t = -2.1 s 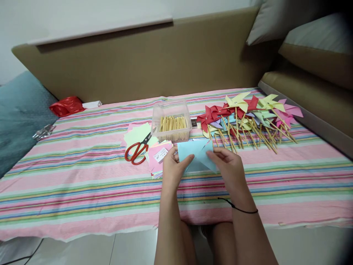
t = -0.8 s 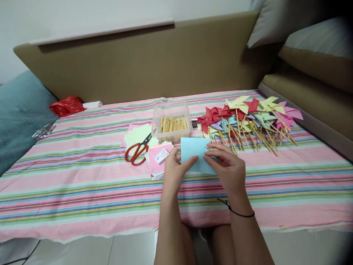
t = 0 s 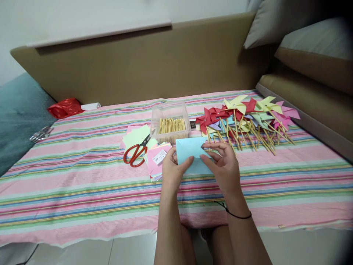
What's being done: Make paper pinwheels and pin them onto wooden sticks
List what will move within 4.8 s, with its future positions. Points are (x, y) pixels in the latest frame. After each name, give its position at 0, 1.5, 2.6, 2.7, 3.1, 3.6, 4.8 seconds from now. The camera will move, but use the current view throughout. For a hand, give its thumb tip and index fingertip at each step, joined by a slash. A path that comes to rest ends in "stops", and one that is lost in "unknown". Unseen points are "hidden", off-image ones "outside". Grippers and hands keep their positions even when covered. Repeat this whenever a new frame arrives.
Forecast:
light blue pinwheel paper: (195, 155) (195, 167) stops
left hand: (196, 156)/(186, 148) (182, 150)/(176, 148) (196, 159)/(186, 149) (196, 159)/(186, 149) (191, 155)/(188, 158) (197, 158)/(189, 155) (197, 162)/(186, 153)
right hand: (202, 155)/(209, 148) (198, 165)/(204, 151) stops

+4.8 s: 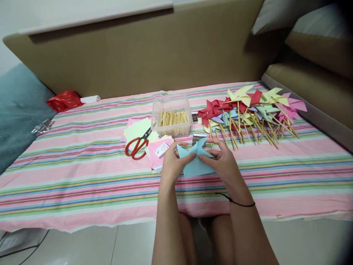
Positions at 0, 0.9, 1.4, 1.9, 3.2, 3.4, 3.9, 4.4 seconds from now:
light blue pinwheel paper: (197, 158) (197, 161) (197, 162) (200, 169) (193, 150) (194, 151) stops
left hand: (199, 154)/(188, 146) (196, 157)/(183, 145) (196, 159)/(184, 145) (198, 168)/(191, 148) (192, 148)/(177, 146) (193, 149)/(178, 147) (196, 150)/(178, 147) (198, 150)/(181, 146)
right hand: (199, 154)/(206, 143) (198, 156)/(206, 142) (198, 159)/(206, 143) (201, 165)/(205, 148) (214, 141)/(205, 143) (205, 148)/(204, 149) (200, 152)/(207, 148) (200, 148)/(205, 150)

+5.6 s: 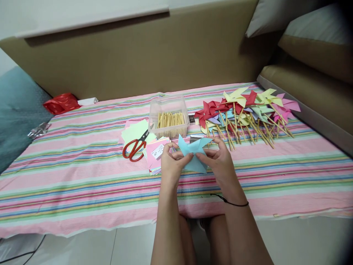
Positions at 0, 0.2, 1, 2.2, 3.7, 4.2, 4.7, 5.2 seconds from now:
light blue pinwheel paper: (194, 154) (194, 154) (196, 155) (182, 144) (187, 143) (188, 142) stops
left hand: (195, 153)/(178, 149) (195, 153)/(178, 148) (197, 157)/(180, 147) (181, 142)/(168, 144) (188, 143)/(170, 142) (190, 144)/(170, 142) (189, 143)/(172, 143) (191, 145)/(172, 143)
right hand: (196, 153)/(208, 140) (196, 153)/(208, 140) (198, 152)/(210, 142) (200, 146)/(196, 148) (190, 143)/(192, 146) (192, 143)/(193, 145) stops

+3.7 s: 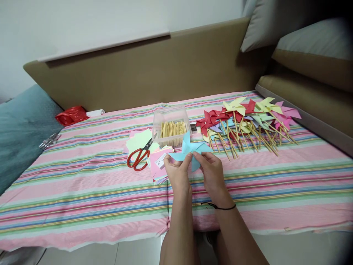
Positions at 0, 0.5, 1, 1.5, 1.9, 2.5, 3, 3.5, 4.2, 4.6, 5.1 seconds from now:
light blue pinwheel paper: (190, 152) (192, 151) (191, 151) (193, 154) (196, 160) (194, 167) (191, 161) (186, 160) (167, 155) (174, 157) (179, 158)
left hand: (192, 152)/(174, 151) (193, 153)/(174, 151) (192, 152)/(176, 152) (194, 154)/(176, 152) (194, 159)/(183, 151) (193, 167)/(181, 155) (191, 162)/(176, 151) (184, 159)/(168, 150) (166, 156)/(150, 153) (173, 157)/(157, 152) (178, 158)/(161, 152)
right hand: (193, 152)/(195, 155) (195, 152)/(196, 154) (193, 154)/(195, 153) (194, 155)/(195, 153) (198, 160)/(199, 161) (195, 168)/(195, 166) (192, 163)/(200, 169) (195, 159)/(197, 161) (199, 159)/(197, 161) (197, 162)/(196, 166) (200, 154)/(202, 157)

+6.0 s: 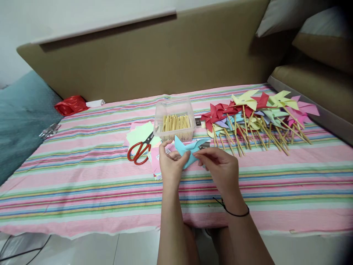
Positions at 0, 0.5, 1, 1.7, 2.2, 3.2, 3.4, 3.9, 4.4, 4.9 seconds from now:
light blue pinwheel paper: (190, 150) (190, 151) (191, 152) (194, 151) (195, 150) (197, 152) stops
left hand: (191, 151)/(173, 143) (192, 152)/(174, 143) (190, 153)/(174, 142) (194, 152)/(178, 141) (195, 152)/(181, 143) (197, 154)/(180, 144) (197, 155)/(181, 143) (198, 156)/(184, 146) (199, 156)/(184, 147) (197, 153)/(180, 143)
right hand: (198, 154)/(198, 154) (197, 154)/(194, 156) (202, 152)/(201, 151) (197, 153)/(197, 153) (198, 152)/(198, 152) (199, 155)/(212, 144) (199, 156)/(212, 144) (200, 154)/(212, 143) (200, 155)/(213, 146) (200, 153)/(210, 142)

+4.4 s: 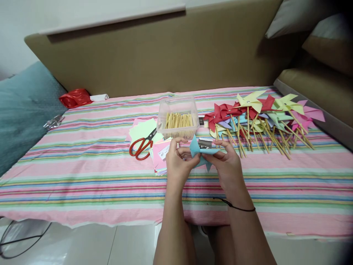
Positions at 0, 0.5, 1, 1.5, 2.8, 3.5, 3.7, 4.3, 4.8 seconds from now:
light blue pinwheel paper: (201, 152) (199, 151) (197, 151) (180, 148) (168, 152) (180, 153) (179, 155) (182, 164) (183, 164)
thin wooden stick: hidden hidden hidden hidden (180, 104) (192, 149) (193, 154) (193, 158) (193, 158)
left hand: (201, 154)/(187, 144) (199, 151)/(183, 141) (198, 152)/(181, 142) (180, 149)/(165, 143) (166, 149)/(154, 140) (174, 147)/(163, 133) (176, 149)/(162, 135) (176, 147)/(164, 135) (176, 148)/(160, 132)
right hand: (203, 152)/(215, 145) (203, 151)/(213, 141) (202, 153)/(210, 143) (201, 135)/(204, 132) (179, 106)/(177, 106) (193, 155)/(189, 151) (196, 161)/(189, 155) (198, 166)/(189, 158) (202, 163)/(193, 155)

